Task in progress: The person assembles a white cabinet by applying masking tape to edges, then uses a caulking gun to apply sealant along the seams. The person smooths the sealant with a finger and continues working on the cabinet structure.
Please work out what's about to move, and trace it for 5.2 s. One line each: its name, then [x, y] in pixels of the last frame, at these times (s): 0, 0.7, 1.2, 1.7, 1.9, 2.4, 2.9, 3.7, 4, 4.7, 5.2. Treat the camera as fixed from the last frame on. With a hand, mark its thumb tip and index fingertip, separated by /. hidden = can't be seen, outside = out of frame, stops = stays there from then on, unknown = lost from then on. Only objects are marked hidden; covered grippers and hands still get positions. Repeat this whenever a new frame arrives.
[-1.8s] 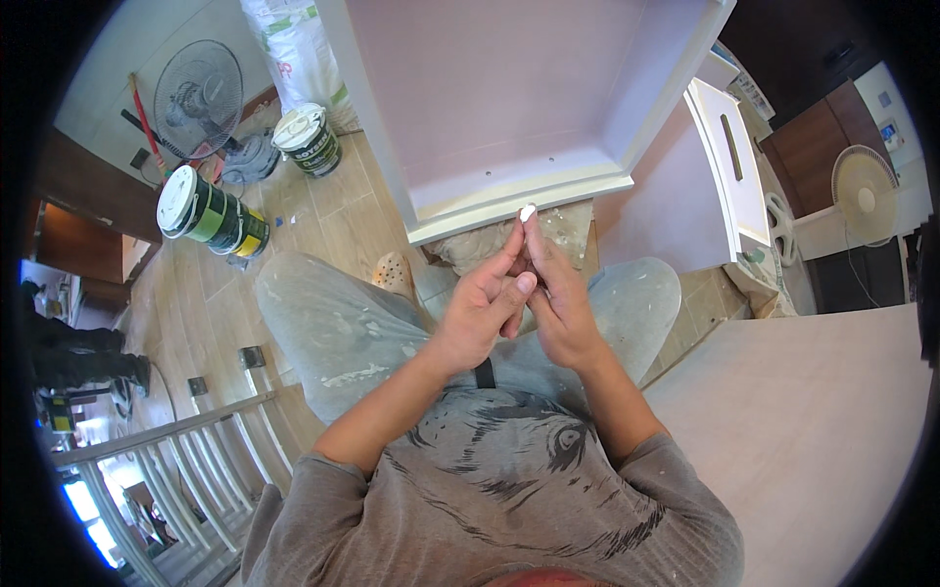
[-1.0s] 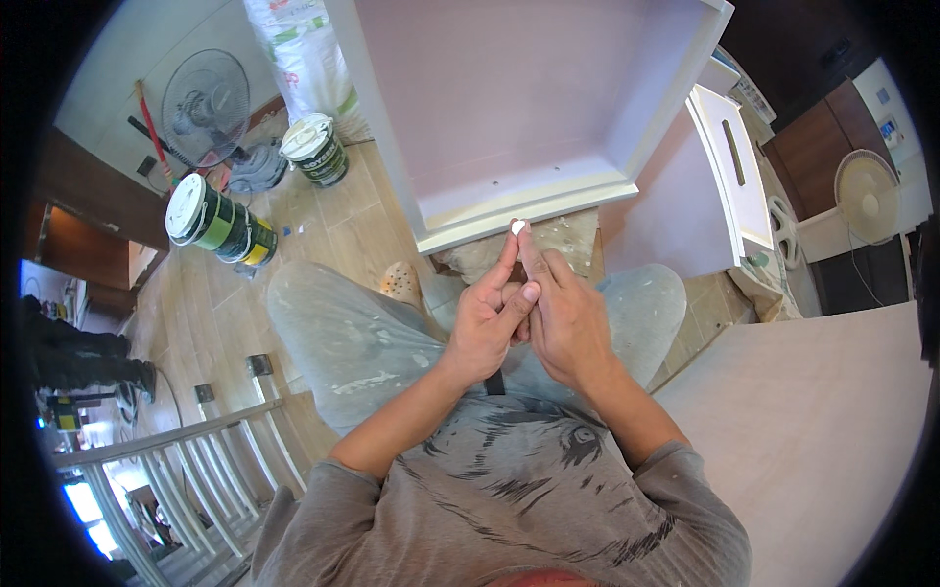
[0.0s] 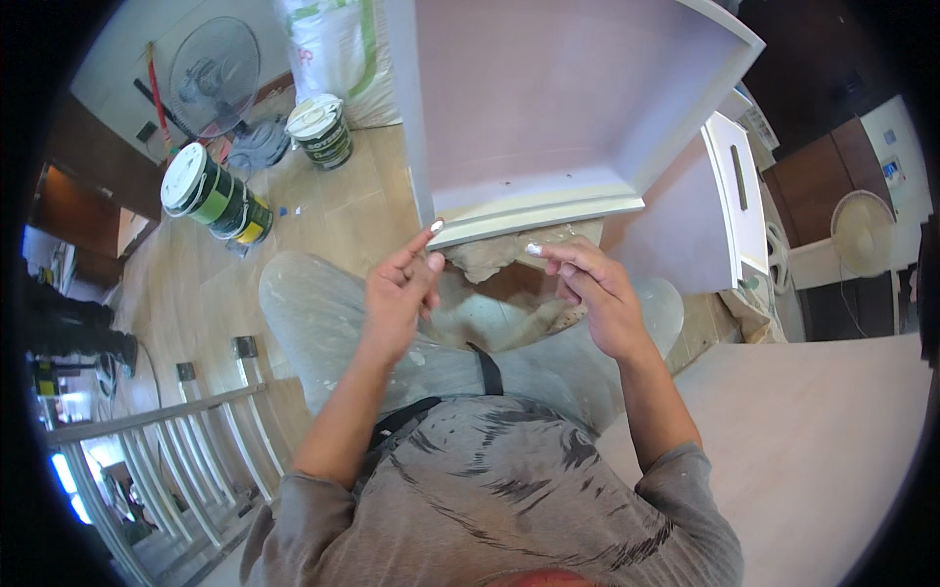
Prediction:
left hand: [432, 258]/[424, 223] [391, 211]/[407, 176] [392, 213]/[411, 171] [399, 201]/[412, 177] [400, 200]/[412, 179] [406, 212]/[415, 192] [415, 229]/[416, 209] [402, 244]/[411, 218] [414, 239]/[416, 208] [424, 242]/[425, 209] [417, 235]/[420, 210]
right hand: [565, 277]/[534, 250] [587, 281]/[567, 258] [592, 281]/[569, 260] [594, 283]/[571, 261] [594, 283]/[571, 260] [592, 282]/[569, 261] stops

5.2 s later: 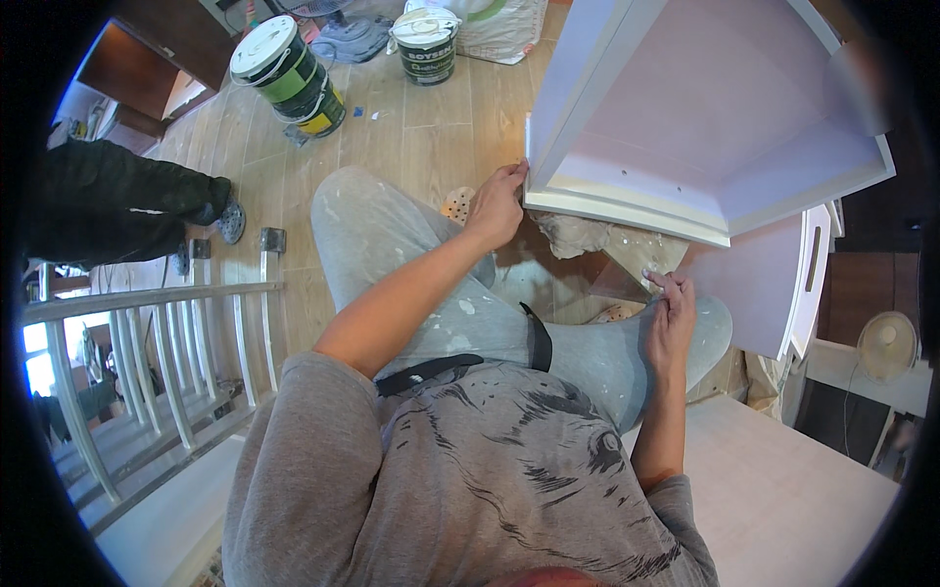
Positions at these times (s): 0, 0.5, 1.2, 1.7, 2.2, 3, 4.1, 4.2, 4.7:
left hand: [514, 186]/[524, 162] [513, 190]/[518, 170] [498, 140]/[517, 113] [507, 143]/[524, 128] [501, 149]/[519, 135] [509, 144]/[527, 129] [516, 197]/[523, 188] [516, 198]/[523, 189] [516, 207]/[523, 194]

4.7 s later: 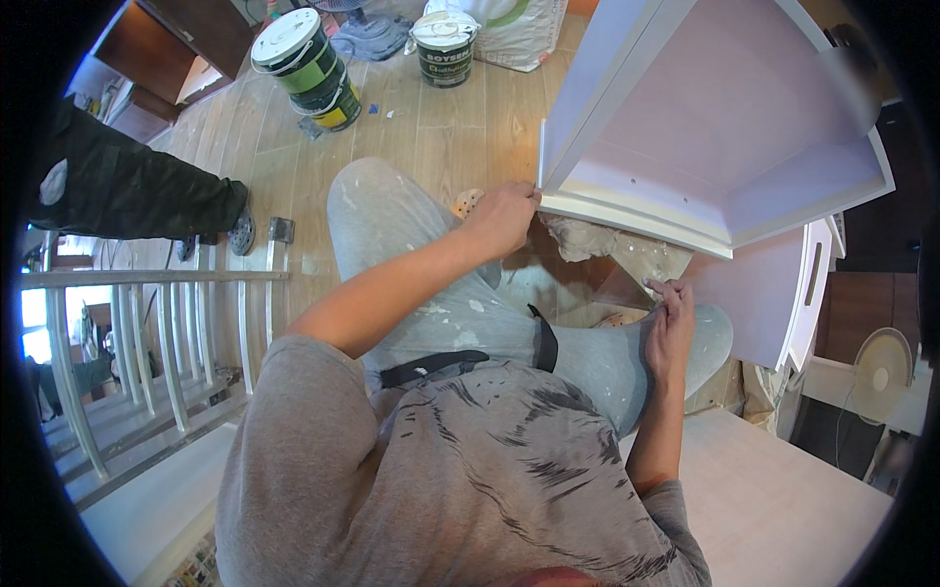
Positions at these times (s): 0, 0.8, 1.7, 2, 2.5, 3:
left hand: [527, 209]/[535, 197] [509, 193]/[527, 186] [519, 215]/[537, 205] [509, 210]/[528, 193] [540, 278]/[564, 243] [525, 245]/[540, 185]
right hand: [665, 305]/[652, 282] [665, 308]/[651, 285] [663, 310]/[650, 287] [659, 313]/[648, 287] [645, 310]/[639, 286] [625, 304]/[625, 281]

